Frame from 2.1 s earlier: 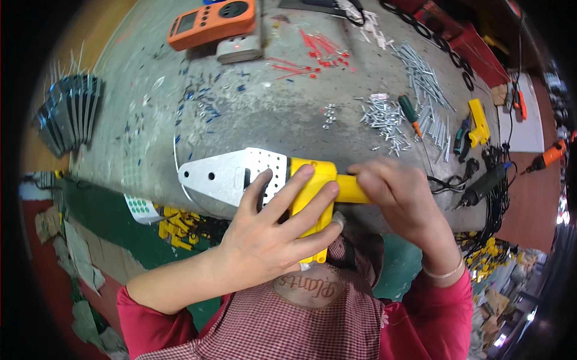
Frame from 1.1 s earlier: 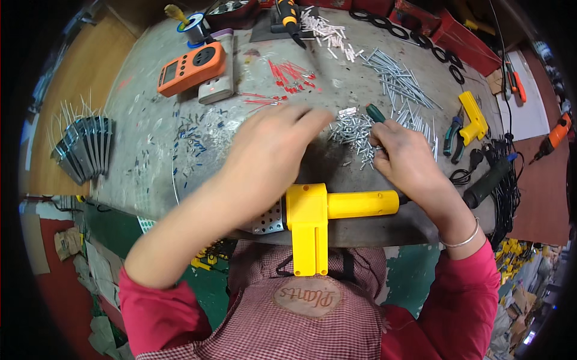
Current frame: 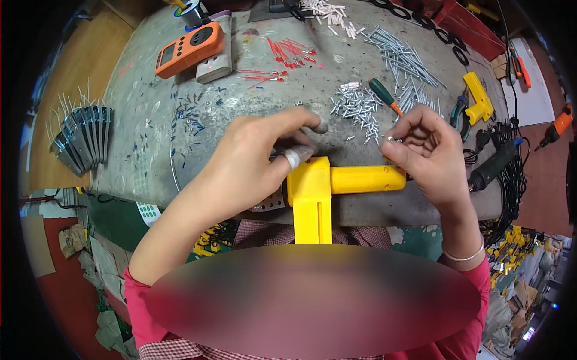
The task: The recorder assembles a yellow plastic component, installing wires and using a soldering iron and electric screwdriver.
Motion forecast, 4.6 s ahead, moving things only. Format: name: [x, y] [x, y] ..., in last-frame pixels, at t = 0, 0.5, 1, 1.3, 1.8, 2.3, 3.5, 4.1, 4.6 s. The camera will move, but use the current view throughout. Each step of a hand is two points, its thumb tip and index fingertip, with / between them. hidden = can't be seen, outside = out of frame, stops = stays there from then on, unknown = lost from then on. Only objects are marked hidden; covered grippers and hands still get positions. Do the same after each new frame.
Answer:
yellow pipe welder with metal plate and cord: [307, 182] [307, 182] [307, 163] [319, 209] [321, 188] [321, 188] [321, 188] [321, 188] [307, 177]
small silver screws: [393, 139] hidden hidden hidden [327, 254] hidden hidden hidden hidden
left hand: [294, 155]/[309, 125] [318, 166]/[328, 126] [297, 209]/[320, 180] [282, 198]/[292, 166] [299, 257]/[316, 234] [330, 132]/[352, 111] [358, 175]/[385, 152] [306, 113]/[312, 89] [294, 144]/[305, 125]
right hand: [384, 149]/[395, 136] [352, 146]/[353, 123] [333, 186]/[336, 168] [318, 197]/[328, 180] [332, 258]/[341, 248] [419, 200]/[423, 190] [440, 135]/[448, 136] [382, 133]/[393, 122] [343, 188]/[351, 183]

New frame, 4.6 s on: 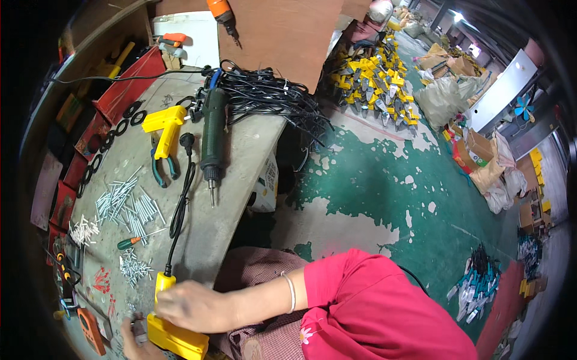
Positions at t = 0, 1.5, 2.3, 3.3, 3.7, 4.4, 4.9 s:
yellow pipe welder with metal plate and cord: [164, 329] [167, 321] [176, 322] [181, 324] [180, 310] [156, 305] [153, 306]
dark green electric screwdriver: [214, 130] [214, 130] [122, 242] [124, 299] [104, 310] [111, 326] outside
left hand: [141, 328]/[132, 316] [158, 318]/[154, 314] [182, 310]/[162, 291] [179, 306]/[162, 292] [213, 346]/[195, 327] [194, 334]/[168, 316] [185, 330]/[166, 315]
right hand: [169, 317]/[168, 310] [180, 289]/[171, 278] [94, 227]/[92, 192] [117, 330]/[100, 283] [84, 339]/[63, 283] unknown

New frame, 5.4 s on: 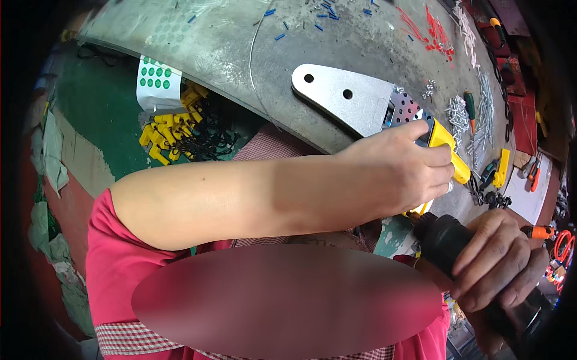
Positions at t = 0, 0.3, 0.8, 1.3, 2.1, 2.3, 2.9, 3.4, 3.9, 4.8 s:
yellow pipe welder with metal plate and cord: [437, 142] [439, 143] [429, 143] [424, 146] [421, 145] [420, 145] [418, 142] [416, 141] [417, 141] [427, 142]
dark green electric screwdriver: [476, 268] [489, 293] [493, 275] [509, 197] [485, 188] [482, 186] [481, 198] [471, 207] [472, 207] [473, 203]
left hand: [423, 192]/[432, 185] [409, 195]/[439, 182] [411, 202]/[437, 184] [385, 158]/[410, 102] [380, 166]/[402, 107] [381, 165]/[400, 106] [375, 158]/[407, 104] [376, 158]/[403, 101] [377, 157]/[406, 102] [368, 55]/[403, 53]
right hand: [495, 318]/[507, 296] [494, 356]/[525, 311] [505, 299]/[503, 291] [532, 215]/[530, 187] [510, 203]/[508, 182] [509, 200]/[506, 181] [510, 217]/[508, 193] [499, 225]/[498, 201] [497, 225]/[494, 205] [498, 218]/[496, 195]

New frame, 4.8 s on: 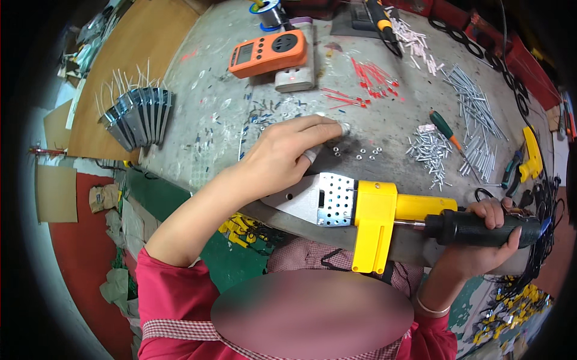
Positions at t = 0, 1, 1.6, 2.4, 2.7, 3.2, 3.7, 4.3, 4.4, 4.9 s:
yellow pipe welder with metal plate and cord: [372, 204] [372, 204] [372, 204] [372, 204] [372, 204] [372, 204] [363, 206] [358, 204] stops
dark green electric screwdriver: [476, 229] [495, 228] [490, 244] [491, 256] [504, 226] [492, 218] [491, 233] [467, 229] [465, 228] [481, 236]
left hand: [310, 154]/[335, 135] [338, 224]/[328, 219] [334, 222]/[336, 211] [337, 226]/[341, 210] [329, 168]/[337, 157] [327, 169]/[330, 156] [328, 208]/[325, 196] [321, 201]/[319, 193] [321, 200]/[319, 190] [321, 210]/[327, 200]
right hand: [518, 229]/[510, 202] [518, 234]/[511, 210] [522, 240]/[512, 218] [527, 240]/[516, 220] [539, 222]/[531, 192] [528, 209]/[517, 184] [523, 206]/[508, 188] [521, 203]/[499, 188] stops

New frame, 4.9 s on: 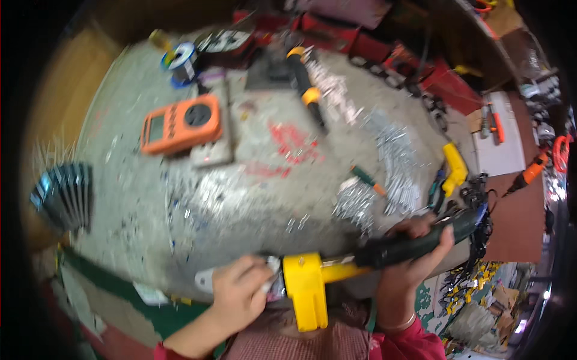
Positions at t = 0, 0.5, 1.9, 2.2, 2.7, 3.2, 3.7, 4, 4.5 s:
yellow pipe welder with metal plate and cord: [300, 274] [303, 284] [158, 226] stops
dark green electric screwdriver: [417, 243] [472, 209] hidden hidden [469, 211] stops
perforated metal heating plate with white wires: hidden hidden [67, 184] [50, 193] [298, 274] [288, 280] [301, 283] [308, 272] [291, 277]
black ring gasket: hidden hidden hidden hidden hidden [401, 82] [378, 200] [358, 256] hidden
left hand: [265, 281]/[269, 271] [258, 308]/[265, 285] [77, 211]/[59, 210] [65, 213]/[45, 215] [309, 300]/[327, 261] [312, 297]/[313, 253] [319, 302]/[325, 250] [327, 293]/[344, 244] [347, 299]/[355, 262]
right hand: [451, 225]/[429, 219] [465, 228]/[478, 219] [220, 100]/[216, 91] [214, 99]/[204, 86] [358, 279]/[347, 249] [404, 92]/[404, 90] [394, 198]/[396, 187] [371, 268]/[374, 257] [451, 65]/[460, 66]

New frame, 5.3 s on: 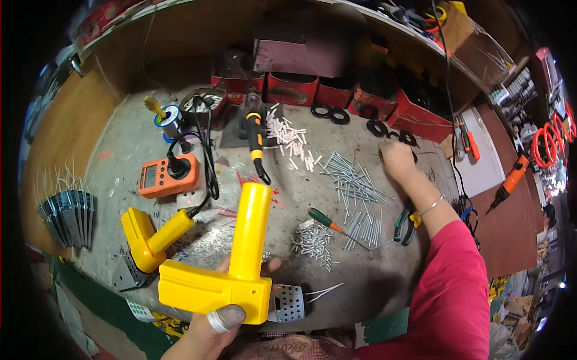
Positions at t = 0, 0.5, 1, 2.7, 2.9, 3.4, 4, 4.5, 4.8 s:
dark green electric screwdriver: [462, 211] [462, 211] [462, 211] [462, 211] [462, 211] [462, 211] [442, 250] [403, 269] [400, 272]
perforated metal heating plate with white wires: [278, 303] [278, 303] [278, 303] [274, 305] [273, 307] [271, 305] [266, 306] [263, 306] [260, 305]
yellow plastic handle housing: [242, 274] [223, 290] [263, 278] [330, 289] [322, 290] [324, 288] [315, 293] [311, 295] [309, 295]
long silver bolts: hidden [348, 155] [299, 303] [308, 297] hidden hidden hidden hidden hidden
left hand: [242, 310]/[243, 241] [235, 318]/[238, 262] [271, 316]/[259, 276] [295, 318]/[294, 276] [295, 319]/[295, 282] [298, 315]/[297, 280] [291, 320]/[324, 295] [294, 319]/[317, 274] [297, 320]/[317, 274]
right hand: [381, 155]/[381, 149] [349, 158]/[358, 156] [305, 307]/[299, 301] [359, 298]/[352, 278] [346, 306]/[340, 286] [348, 306]/[340, 284] [432, 250]/[456, 239] [439, 240]/[420, 228] [440, 250]/[422, 237]

